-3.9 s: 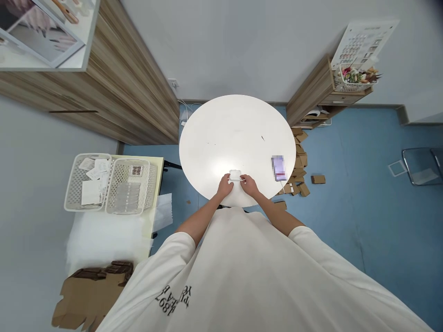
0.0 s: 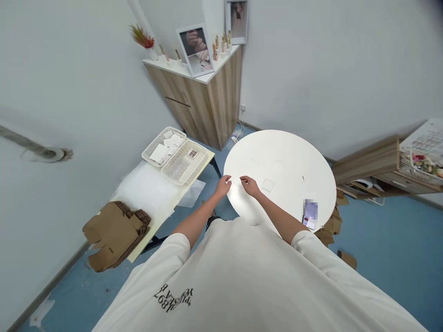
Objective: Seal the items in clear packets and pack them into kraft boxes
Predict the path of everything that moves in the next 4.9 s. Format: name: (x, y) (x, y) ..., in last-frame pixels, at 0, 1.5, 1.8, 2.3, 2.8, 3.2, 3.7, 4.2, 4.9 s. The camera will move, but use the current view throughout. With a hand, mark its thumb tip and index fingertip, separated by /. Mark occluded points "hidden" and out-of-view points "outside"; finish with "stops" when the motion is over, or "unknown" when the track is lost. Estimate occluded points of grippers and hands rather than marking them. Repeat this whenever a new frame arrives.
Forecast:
white card of press-on nails: hidden hidden hidden (163, 139) (191, 146) (231, 162) (262, 185) (270, 192) (266, 192)
left hand: (230, 182)/(232, 177) (175, 146)/(178, 143) (177, 147)/(179, 144) (167, 140)/(169, 139) (192, 150)/(193, 148) (230, 161)/(228, 162) (259, 182)/(256, 184) (262, 190)/(261, 191) (259, 195)/(259, 193)
right hand: (243, 181)/(239, 179) (184, 149)/(182, 148) (186, 149)/(183, 148) (183, 150)/(180, 149) (199, 151)/(202, 150) (238, 167)/(238, 166) (268, 190)/(265, 185) (273, 198)/(272, 197) (270, 200)/(267, 198)

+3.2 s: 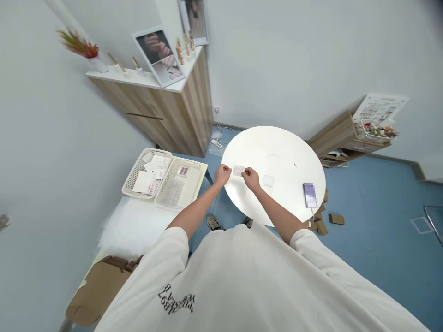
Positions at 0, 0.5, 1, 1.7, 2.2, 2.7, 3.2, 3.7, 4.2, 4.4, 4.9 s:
clear hinged plastic case: (268, 186) (268, 186) (268, 186) (268, 186) (268, 187) (269, 185) (268, 188) (267, 189) (266, 189) (266, 188) (247, 181)
white card of press-on nails: (237, 171) (271, 184) (278, 188) (273, 188) (273, 187) (273, 187) (270, 188) (269, 189) (268, 188) (267, 188) (247, 181)
left hand: (232, 169)/(231, 170) (264, 181)/(263, 184) (268, 187)/(267, 188) (266, 192)/(264, 191) (266, 183)/(264, 177) (267, 181)/(266, 175) (264, 191)/(264, 185) (262, 200)/(267, 194) (264, 203)/(267, 196) (263, 202)/(266, 195) (245, 195)/(247, 187)
right hand: (243, 173)/(242, 172) (276, 187)/(272, 182) (281, 192)/(279, 191) (276, 194)/(272, 193) (278, 184)/(276, 180) (282, 177)/(277, 178) (280, 187)/(275, 186) (274, 202)/(270, 193) (272, 204)/(269, 194) (271, 204)/(268, 193) (253, 195)/(249, 185)

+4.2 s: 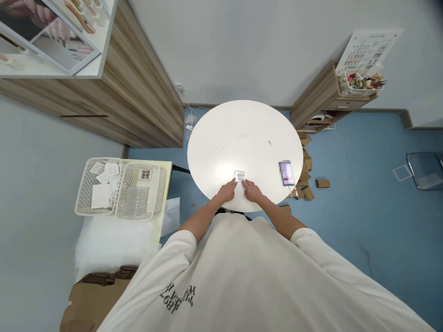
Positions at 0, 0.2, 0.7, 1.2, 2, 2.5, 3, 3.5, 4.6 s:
clear hinged plastic case: (239, 176) (239, 176) (217, 172) stops
white card of press-on nails: (239, 176) (239, 176) (217, 172) stops
translucent white wrapping sheet: (118, 242) (118, 242) (118, 242) (118, 242) (118, 242) (118, 242) (118, 242) (118, 242) (101, 250)
left hand: (235, 193)/(239, 185) (235, 193)/(238, 184) (214, 189)/(217, 179) (208, 190)/(212, 177) (218, 216)/(220, 202) (199, 237)/(198, 221) (153, 266)/(152, 252) (128, 275)/(132, 263) (122, 275)/(125, 261)
right hand: (246, 192)/(243, 181) (244, 192)/(242, 180) (224, 187)/(220, 176) (222, 190)/(218, 178) (237, 211)/(234, 201) (216, 226)/(212, 216) (168, 253)/(165, 243) (144, 264)/(142, 254) (116, 258)/(118, 251)

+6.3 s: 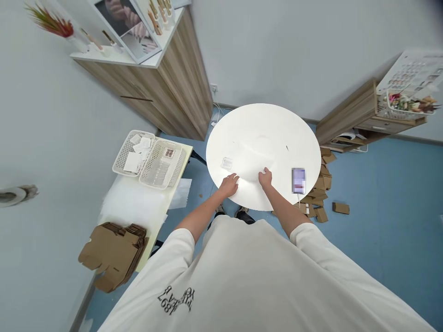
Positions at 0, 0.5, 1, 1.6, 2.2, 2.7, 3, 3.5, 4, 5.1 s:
clear hinged plastic case: (228, 163) (228, 163) (228, 163) (229, 164) (234, 163) (258, 166) stops
white card of press-on nails: (228, 163) (228, 163) (228, 163) (229, 164) (234, 164) (258, 166) (258, 167) (257, 164) hidden hidden
left hand: (237, 184)/(239, 178) (242, 185)/(245, 179) (233, 181)/(237, 176) (223, 168)/(229, 164) (230, 168)/(235, 162) (255, 172)/(260, 166) (255, 171)/(259, 166) (250, 169)/(250, 168) (251, 170)/(256, 168) (251, 171)/(258, 166)
right hand: (259, 173)/(264, 167) (259, 182)/(260, 178) (256, 185)/(256, 175) (254, 182)/(256, 175) (261, 185)/(260, 178) (266, 184)/(263, 179) (267, 182)/(263, 181) (266, 170)/(266, 169) (266, 166)/(265, 168) (264, 170)/(270, 170)

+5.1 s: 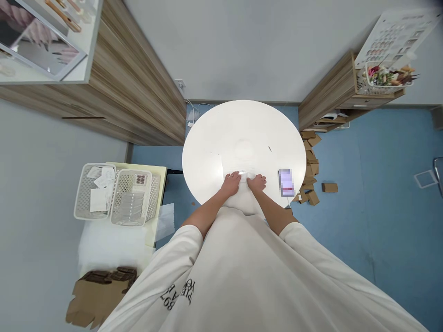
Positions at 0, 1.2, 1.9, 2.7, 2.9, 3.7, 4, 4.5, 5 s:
left hand: (235, 185)/(242, 177) (228, 181)/(223, 175) (239, 180)/(238, 175) (238, 182)/(241, 176) (238, 187)/(241, 176) (236, 185)/(243, 179) (235, 188)/(242, 181) (236, 190)/(242, 181) (240, 179)/(239, 178)
right hand: (249, 179)/(255, 177) (243, 185)/(240, 177) (245, 187)/(240, 177) (243, 173)/(244, 167) (243, 175)/(243, 168) (244, 175)/(242, 164) (245, 177)/(241, 166) (247, 179)/(247, 165) (246, 181)/(245, 176)

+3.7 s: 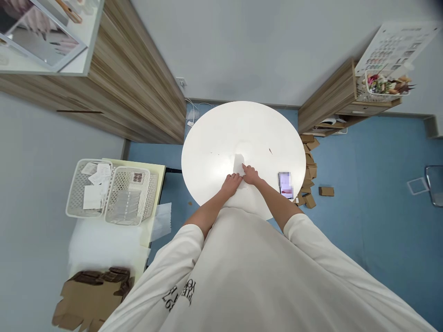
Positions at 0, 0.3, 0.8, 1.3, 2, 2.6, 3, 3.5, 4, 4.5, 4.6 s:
clear hinged plastic case: hidden hidden hidden hidden (242, 173) (225, 171) (203, 170) (201, 173) stops
translucent white wrapping sheet: (239, 167) (238, 169) (241, 172) (240, 172) (242, 172) (225, 170) (203, 169) (201, 171) stops
left hand: (236, 187)/(242, 180) (234, 189)/(241, 182) (235, 191)/(241, 182) (239, 181)/(239, 179) (235, 190)/(241, 178) (221, 193)/(223, 178) (197, 193)/(199, 178) (198, 191)/(201, 179) (214, 216)/(215, 203) (202, 253)/(199, 240) (192, 261)/(189, 248)
right hand: (244, 177)/(242, 166) (244, 179)/(241, 168) (246, 181)/(247, 167) (245, 183)/(245, 178) (247, 179)/(246, 176) (227, 188)/(228, 176) (206, 190)/(204, 176) (212, 194)/(214, 181) (228, 213)/(227, 203) (216, 242)/(212, 233) (208, 246)/(204, 237)

